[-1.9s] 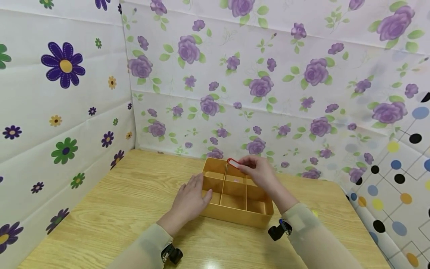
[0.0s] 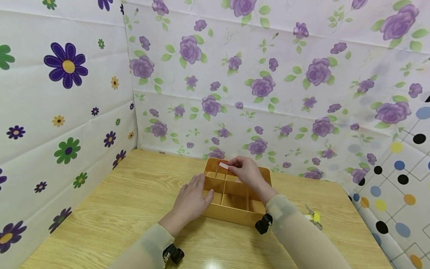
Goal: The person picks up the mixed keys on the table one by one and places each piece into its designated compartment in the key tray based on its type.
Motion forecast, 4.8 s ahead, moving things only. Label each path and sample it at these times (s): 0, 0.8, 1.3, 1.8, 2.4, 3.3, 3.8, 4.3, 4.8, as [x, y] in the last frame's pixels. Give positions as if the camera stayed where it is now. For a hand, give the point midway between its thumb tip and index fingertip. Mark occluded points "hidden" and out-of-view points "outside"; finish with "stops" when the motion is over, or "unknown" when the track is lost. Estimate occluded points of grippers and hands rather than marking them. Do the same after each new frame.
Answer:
right hand: [225, 167] [231, 166] [247, 167] [265, 172] [286, 182] [307, 196] [315, 203] [318, 207] [318, 210]

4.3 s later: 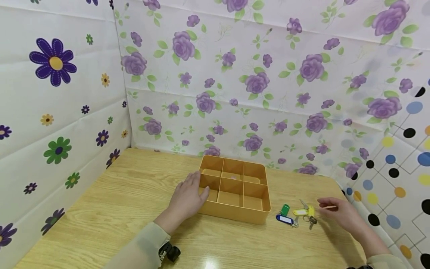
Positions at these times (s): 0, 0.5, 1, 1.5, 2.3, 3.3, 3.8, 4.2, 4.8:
key with plain yellow tag: [311, 213] [311, 213] [311, 213] [310, 213] [306, 214] [305, 213] [306, 207] [304, 200] [298, 188]
right hand: [313, 202] [312, 205] [307, 205] [306, 206] [306, 209] [306, 212] [307, 208] [304, 200] [299, 190]

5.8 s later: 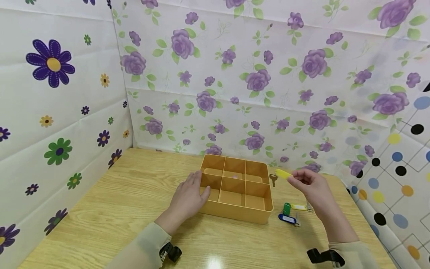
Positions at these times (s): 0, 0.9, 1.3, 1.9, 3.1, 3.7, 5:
key with plain yellow tag: [282, 174] [269, 174] [266, 177] [263, 183] hidden hidden hidden
right hand: [284, 175] [272, 176] [270, 178] [268, 183] [267, 187] [287, 184] [306, 193]

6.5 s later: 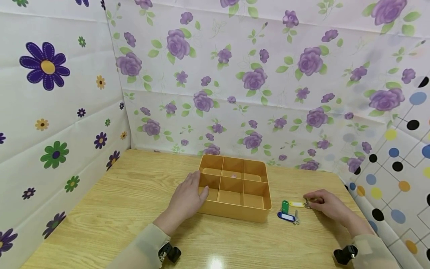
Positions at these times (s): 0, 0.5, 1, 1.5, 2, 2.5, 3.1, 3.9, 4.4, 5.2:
key with yellow white-labelled tag: [299, 204] [298, 203] [299, 203] [299, 203] [298, 202] [298, 202] [299, 200] [295, 191] [289, 189] [276, 185]
right hand: [301, 199] [303, 199] [309, 197] [307, 201] [308, 202] [308, 201] [306, 197] [301, 187] [294, 181] [282, 177]

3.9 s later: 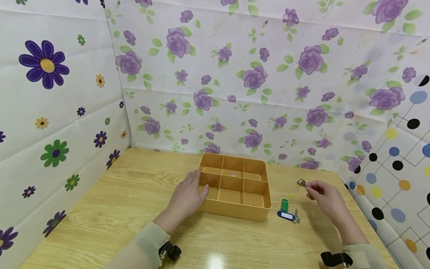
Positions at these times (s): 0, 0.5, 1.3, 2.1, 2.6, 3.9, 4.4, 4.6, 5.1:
key with yellow white-labelled tag: [295, 190] [289, 188] [276, 184] [262, 184] [257, 188] [248, 203] stops
right hand: [300, 186] [294, 180] [282, 176] [268, 178] [264, 183] [260, 181] [271, 180] [279, 181] [290, 187]

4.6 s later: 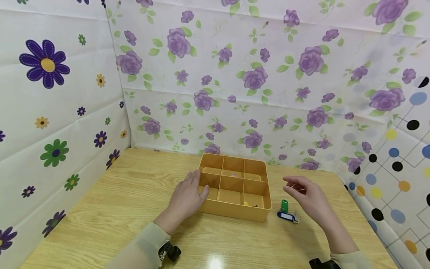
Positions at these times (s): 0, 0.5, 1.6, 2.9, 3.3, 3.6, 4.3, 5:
right hand: [279, 181] [290, 187] [295, 204] [292, 211] [292, 213] [293, 213] stops

